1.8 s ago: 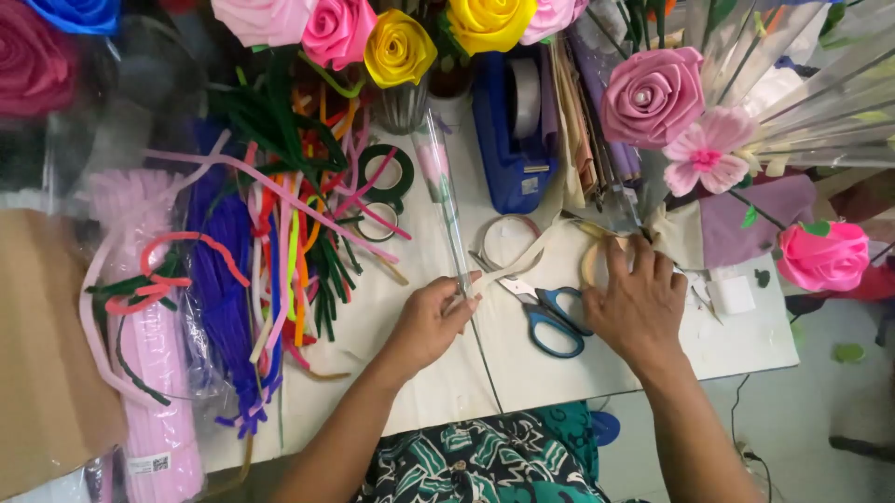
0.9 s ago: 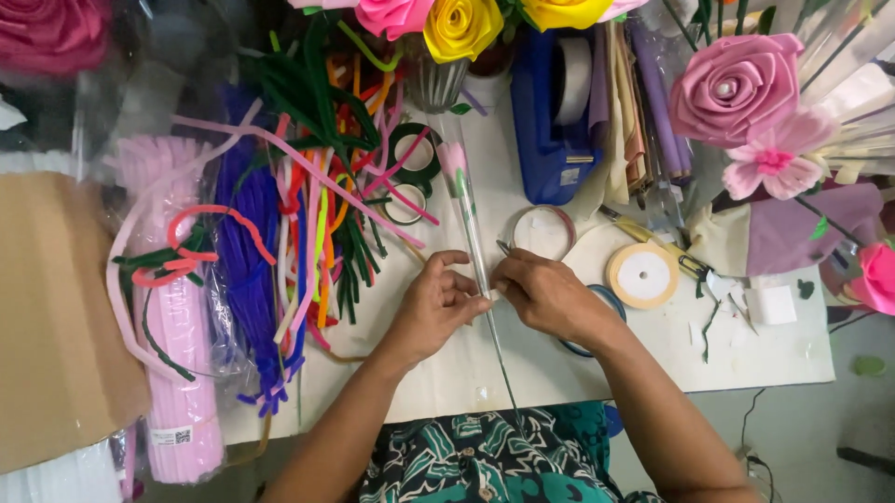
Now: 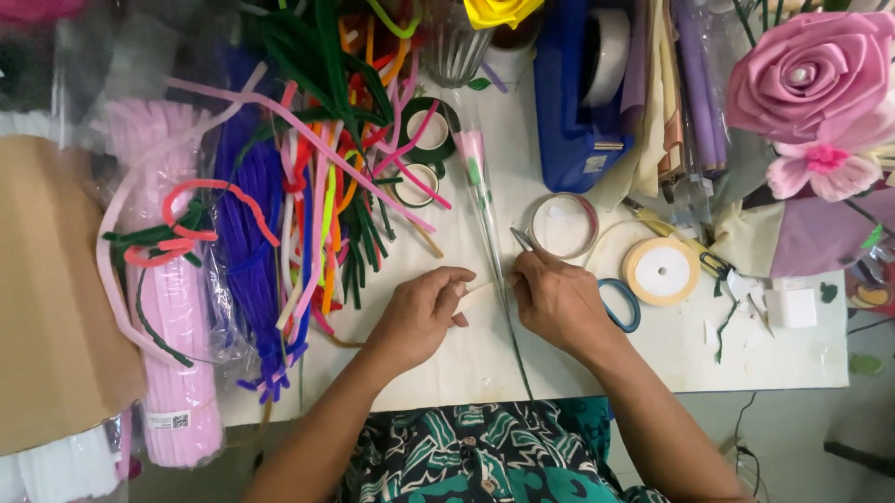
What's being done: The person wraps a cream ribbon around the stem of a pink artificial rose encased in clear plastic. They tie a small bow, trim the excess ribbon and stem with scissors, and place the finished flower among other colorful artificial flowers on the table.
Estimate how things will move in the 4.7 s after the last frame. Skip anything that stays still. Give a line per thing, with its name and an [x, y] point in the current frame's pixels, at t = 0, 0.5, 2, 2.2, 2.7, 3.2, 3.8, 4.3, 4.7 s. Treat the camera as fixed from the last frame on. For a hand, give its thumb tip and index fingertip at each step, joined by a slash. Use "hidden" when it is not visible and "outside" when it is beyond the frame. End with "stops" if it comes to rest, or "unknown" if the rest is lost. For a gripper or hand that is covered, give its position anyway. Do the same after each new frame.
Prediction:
pink rose in clear plastic sleeve: [494, 251] [494, 251] [474, 253] stops
cream ribbon: [484, 289] [479, 291] [499, 276] [499, 276] [502, 277] [502, 276] [502, 276] [477, 289] [489, 283]
left hand: [458, 285]/[469, 281] [451, 296]/[462, 274] [474, 258]/[480, 245] [473, 258]/[480, 246] [472, 258]/[481, 250] [475, 257]/[473, 195] [484, 255]/[456, 180] [431, 303]/[422, 304] [480, 292]/[481, 280]
right hand: [520, 277]/[521, 279] [514, 283]/[525, 276] [527, 266]/[528, 271] [523, 267]/[528, 271] [536, 267]/[536, 272] [536, 268]/[538, 274] [529, 270]/[534, 271] [527, 272]/[530, 273] [509, 271]/[511, 277]

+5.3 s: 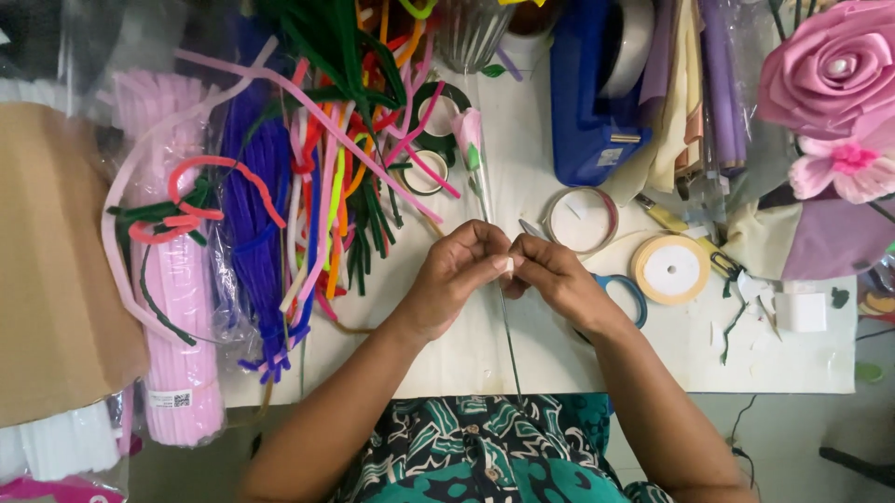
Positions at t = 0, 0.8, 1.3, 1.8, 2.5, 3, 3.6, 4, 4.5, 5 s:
cream ribbon: [509, 264] [515, 250] [519, 265] [529, 254] [519, 251] [513, 265] [525, 269] [532, 268] [528, 264] [522, 261]
left hand: [507, 259]/[510, 245] [493, 258]/[493, 232] [502, 259]/[515, 240] [515, 264]/[519, 263] [494, 263]/[507, 244] [509, 287]/[510, 239] [516, 277]/[532, 246] [502, 270]/[531, 251] [518, 275]/[534, 247] [514, 274]/[524, 242]
right hand: [511, 257]/[504, 276] [531, 268]/[527, 276] [533, 274]/[525, 269] [528, 263]/[522, 244] [540, 240]/[537, 238] [526, 250]/[523, 247] [553, 263]/[540, 262] [527, 310]/[507, 309] [542, 278]/[535, 282] [542, 262]/[535, 256]

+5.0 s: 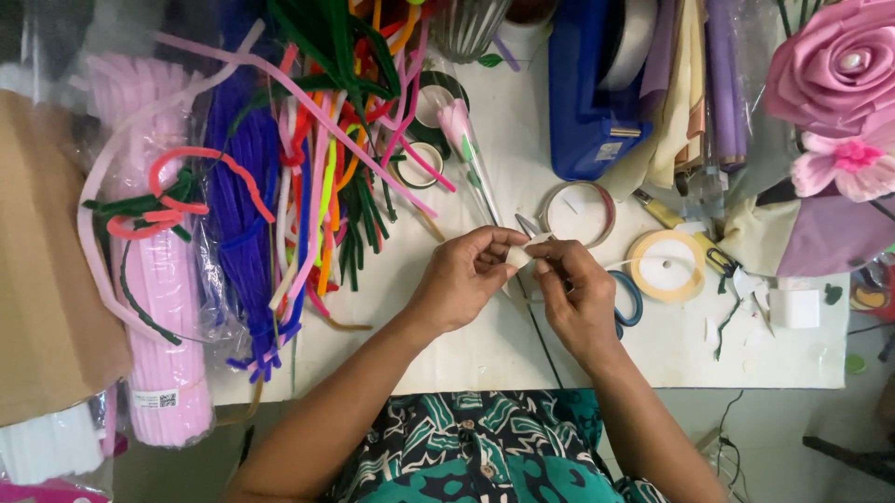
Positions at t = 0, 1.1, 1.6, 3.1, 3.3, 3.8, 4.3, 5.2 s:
cream ribbon: [519, 257] [518, 252] [511, 257] [491, 252] [498, 258] [498, 250] [499, 255] [508, 262]
left hand: [511, 269]/[521, 237] [502, 261]/[498, 238] [504, 266]/[500, 254] [478, 248]/[489, 231] [491, 253]/[499, 228] [511, 281]/[469, 282] [491, 271]/[474, 291] [505, 305]/[504, 307]
right hand: [540, 258]/[532, 251] [504, 280]/[512, 284] [529, 274]/[524, 271] [504, 238]/[493, 242] [500, 241]/[494, 252] [496, 240]/[500, 256] [500, 243]/[511, 259] [521, 201]/[523, 222]

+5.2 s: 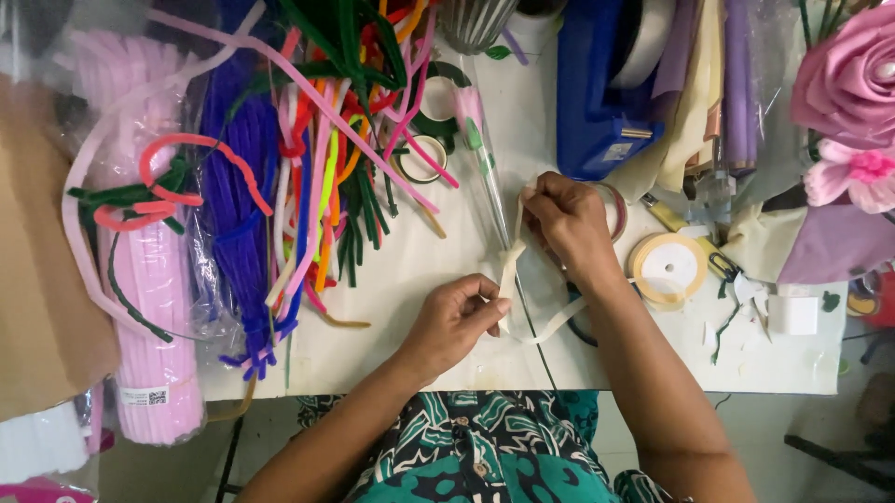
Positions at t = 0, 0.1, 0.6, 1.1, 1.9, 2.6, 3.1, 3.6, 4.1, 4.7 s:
pink rose in clear plastic sleeve: [499, 219] [501, 218] [507, 215] [496, 210] [492, 208] [494, 224] [493, 247] [484, 255] [489, 245] [493, 249]
cream ribbon: [512, 260] [514, 260] [516, 255] [509, 257] [508, 261] [502, 293] [497, 288] [491, 303] [495, 295] [508, 305]
left hand: [508, 304]/[506, 306] [508, 309]/[506, 312] [496, 331]/[493, 339] [513, 277]/[489, 233] [516, 263]/[504, 265] [510, 267]/[514, 286] [497, 285]/[495, 302] [508, 313]/[498, 320] [509, 306]/[498, 312] [503, 310]/[503, 314]
right hand: [527, 198]/[528, 220] [529, 193]/[528, 213] [544, 173]/[548, 181] [533, 189]/[527, 207] [510, 292]/[522, 297] [505, 307]/[515, 324] [516, 267]/[491, 228] [511, 277]/[511, 279] [521, 270]/[513, 273] [537, 287]/[524, 292]

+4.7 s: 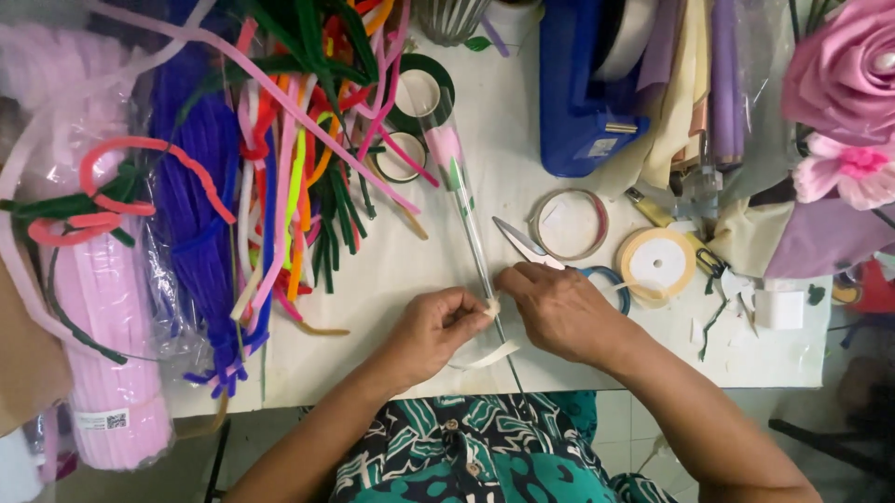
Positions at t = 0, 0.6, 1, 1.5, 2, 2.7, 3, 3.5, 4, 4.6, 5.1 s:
pink rose in clear plastic sleeve: [475, 251] [488, 246] [482, 242] [483, 251] [481, 252] [475, 251] [470, 253] [474, 254] [475, 253] [487, 224] [472, 226]
cream ribbon: [492, 309] [496, 310] [492, 296] [507, 309] [507, 293] [501, 289] [501, 286] [506, 300] [495, 297] [493, 286] [487, 291]
left hand: [487, 315]/[487, 318] [486, 319]/[490, 319] [499, 309]/[478, 297] [489, 306]/[494, 296] [487, 308]/[493, 294] [509, 338]/[506, 327] [497, 314]/[498, 304] [477, 296]/[480, 281] [489, 272]/[472, 274] [489, 255]/[480, 241] [492, 267]/[467, 240]
right hand: [522, 290]/[508, 295] [529, 295]/[520, 293] [529, 287]/[522, 288] [518, 300]/[527, 323] [528, 278]/[530, 311] [504, 284]/[495, 295] [537, 281]/[539, 253] [506, 327]/[512, 333] [485, 328]/[512, 329] [514, 300]/[503, 318] [483, 294]/[474, 302]

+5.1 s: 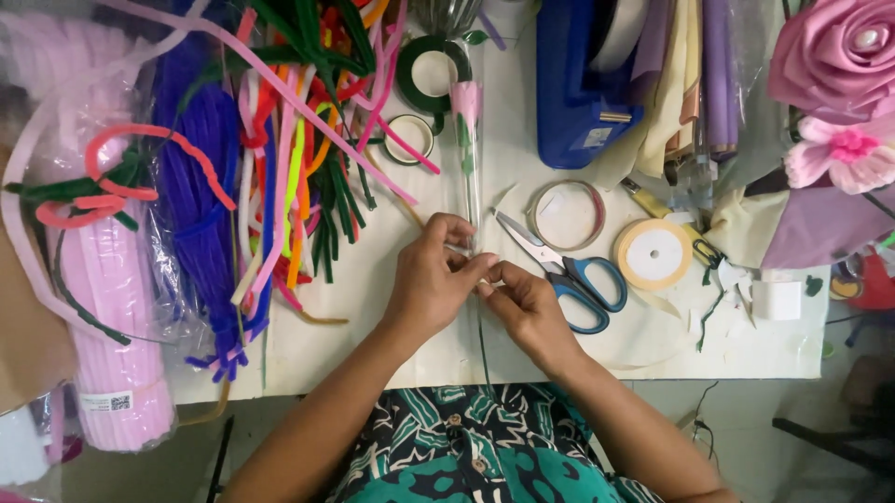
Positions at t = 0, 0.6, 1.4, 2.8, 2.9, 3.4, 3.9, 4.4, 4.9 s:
pink rose in clear plastic sleeve: [473, 218] [465, 220] [454, 212] [471, 212] stops
cream ribbon: [487, 282] [478, 252] [469, 263] [464, 255] [468, 253] [463, 250] [463, 256] [464, 265] [462, 266]
left hand: [492, 259]/[467, 232] [485, 257]/[470, 241] [453, 227]/[452, 236] [461, 246]/[456, 240] [461, 250]/[458, 240] [457, 238]/[451, 232] [459, 258]/[456, 251] [462, 260]/[463, 255] [459, 235]/[450, 238]
right hand: [483, 284]/[474, 292] [478, 292]/[469, 292] [490, 280]/[479, 293] [482, 259]/[469, 261] [480, 260]/[473, 265] [475, 257]/[474, 247] [466, 259]/[469, 254] [469, 265]/[462, 264] [470, 274]/[472, 267]

